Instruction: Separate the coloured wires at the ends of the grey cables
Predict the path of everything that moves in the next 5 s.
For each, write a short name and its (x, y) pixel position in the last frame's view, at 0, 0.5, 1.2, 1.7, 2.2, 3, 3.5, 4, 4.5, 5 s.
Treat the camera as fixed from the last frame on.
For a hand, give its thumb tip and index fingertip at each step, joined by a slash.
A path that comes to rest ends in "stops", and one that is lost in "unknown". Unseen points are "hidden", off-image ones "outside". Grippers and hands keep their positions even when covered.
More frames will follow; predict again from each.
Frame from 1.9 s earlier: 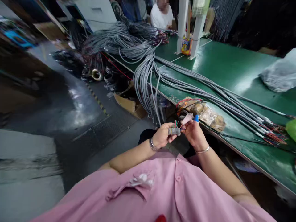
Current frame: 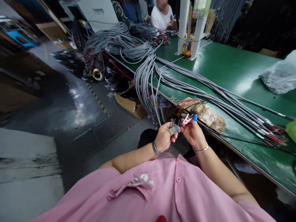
bunch of grey cables with coloured wire ends: (236, 115) (236, 115) (236, 115) (236, 115) (241, 111) (244, 106) (273, 31) hidden (135, 141) (156, 129)
left hand: (179, 127)/(177, 130) (178, 128)/(176, 131) (173, 125)/(172, 126) (217, 107)/(213, 104) (235, 116)/(238, 106) (236, 108)/(244, 103) (276, 40)/(265, 37) unknown
right hand: (192, 116)/(186, 119) (197, 118)/(185, 121) (232, 132)/(225, 133) (236, 131)/(236, 137) (234, 129)/(231, 133) (235, 129)/(230, 132) (233, 129)/(229, 132) (231, 129)/(227, 128) (229, 126)/(228, 126) (174, 148)/(172, 143)

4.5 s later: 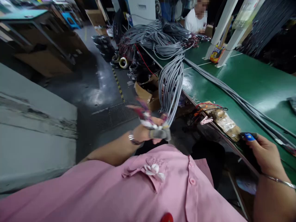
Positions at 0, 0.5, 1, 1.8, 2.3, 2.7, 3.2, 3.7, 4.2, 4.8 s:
bunch of grey cables with coloured wire ends: (166, 123) (177, 121) (180, 122) (185, 122) (185, 123) (182, 119) stops
left hand: (161, 135)/(157, 133) (188, 136)/(186, 136) (190, 137)/(189, 137) (195, 136)/(189, 139) (195, 136)/(191, 135) (190, 127)/(189, 131) (190, 126)/(189, 130) (190, 126)/(188, 129) (190, 127)/(187, 132) (188, 126)/(186, 129)
right hand: (246, 137)/(245, 137) (192, 141)/(190, 137) (191, 132)/(189, 135) (196, 130)/(192, 132) (193, 128)/(193, 130) (195, 129)/(195, 133) (198, 130)/(195, 131) (194, 131)/(194, 134) (196, 128)/(194, 129) (196, 129)/(195, 128)

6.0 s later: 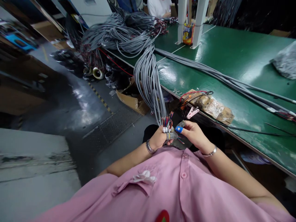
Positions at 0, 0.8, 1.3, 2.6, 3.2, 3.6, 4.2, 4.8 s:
bunch of grey cables with coloured wire ends: (164, 126) (165, 126) (163, 124) (171, 114) (168, 117) (169, 117) (167, 119) (170, 118)
left hand: (177, 134)/(173, 138) (177, 135)/(174, 140) (175, 131)/(174, 135) (185, 123)/(183, 126) (184, 126)/(183, 130) (184, 123)/(183, 127) (184, 126)/(183, 130) (186, 123)/(185, 127)
right hand: (176, 129)/(177, 130) (175, 127)/(177, 129) (181, 131)/(183, 133) (198, 108)/(191, 111) (198, 109)/(191, 112) (198, 109)/(193, 112) (198, 108)/(191, 112) (199, 107)/(191, 110)

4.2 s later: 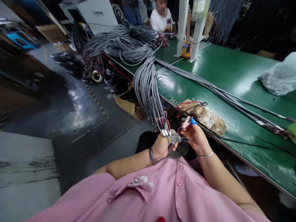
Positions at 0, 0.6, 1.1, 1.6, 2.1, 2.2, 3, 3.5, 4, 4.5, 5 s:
left hand: (179, 136)/(177, 139) (180, 133)/(179, 137) (177, 133)/(176, 137) (176, 131)/(176, 134) (178, 132)/(177, 135) (178, 132)/(178, 135) (175, 131)/(176, 133) (177, 130)/(176, 133) (176, 132)/(176, 135) (179, 139)/(177, 142) (180, 138)/(178, 141)
right hand: (193, 119)/(185, 122) (194, 117)/(186, 119) (191, 120)/(186, 122) (191, 121)/(190, 125) (193, 118)/(187, 120) (192, 118)/(187, 119) (194, 119)/(187, 121) (193, 117)/(186, 119) (198, 118)/(185, 121) (183, 136)/(183, 137) (182, 136)/(180, 136)

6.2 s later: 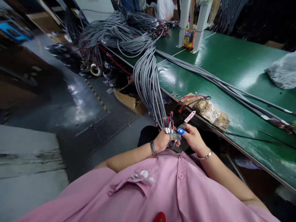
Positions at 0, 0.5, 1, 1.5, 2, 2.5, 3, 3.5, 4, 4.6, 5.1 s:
bunch of grey cables with coloured wire ends: (166, 127) (161, 124) (162, 126) (162, 126) (161, 125) (164, 126) (165, 128) (164, 127) (167, 118) stops
left hand: (181, 135)/(180, 139) (174, 128)/(174, 131) (176, 130)/(175, 133) (177, 131)/(176, 134) (174, 128)/(174, 131) (177, 132)/(176, 135) (181, 135)/(178, 138) (178, 133)/(177, 136) (182, 126)/(180, 128) (181, 126)/(180, 127) (179, 127)/(179, 129)
right hand: (178, 131)/(179, 133) (181, 129)/(183, 132) (176, 127)/(178, 131) (176, 127)/(179, 131) (178, 129)/(180, 131) (186, 125)/(184, 122) (181, 127)/(183, 123) (194, 119)/(188, 123) (198, 116)/(191, 122) (196, 113)/(187, 116) (200, 113)/(188, 117)

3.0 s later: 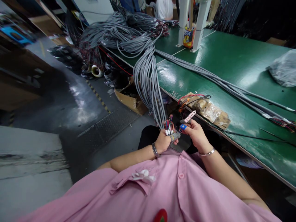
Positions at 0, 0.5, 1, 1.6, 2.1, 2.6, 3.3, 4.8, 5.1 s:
bunch of grey cables with coloured wire ends: (166, 128) (164, 126) (167, 117) (167, 117) (167, 118) (165, 122) (168, 128) (166, 121) (168, 120)
left hand: (181, 134)/(178, 137) (178, 132)/(177, 136) (182, 125)/(181, 127) (181, 125)/(180, 126) (179, 126)/(179, 128) (179, 129)/(178, 131) (184, 138)/(179, 140) (181, 127)/(180, 130) (184, 126)/(182, 129)
right hand: (181, 126)/(183, 122) (194, 118)/(189, 122) (198, 114)/(191, 121) (196, 111)/(187, 115) (200, 112)/(188, 116) (197, 115)/(187, 119) (185, 124)/(187, 128) (196, 113)/(188, 117) (194, 113)/(188, 115)

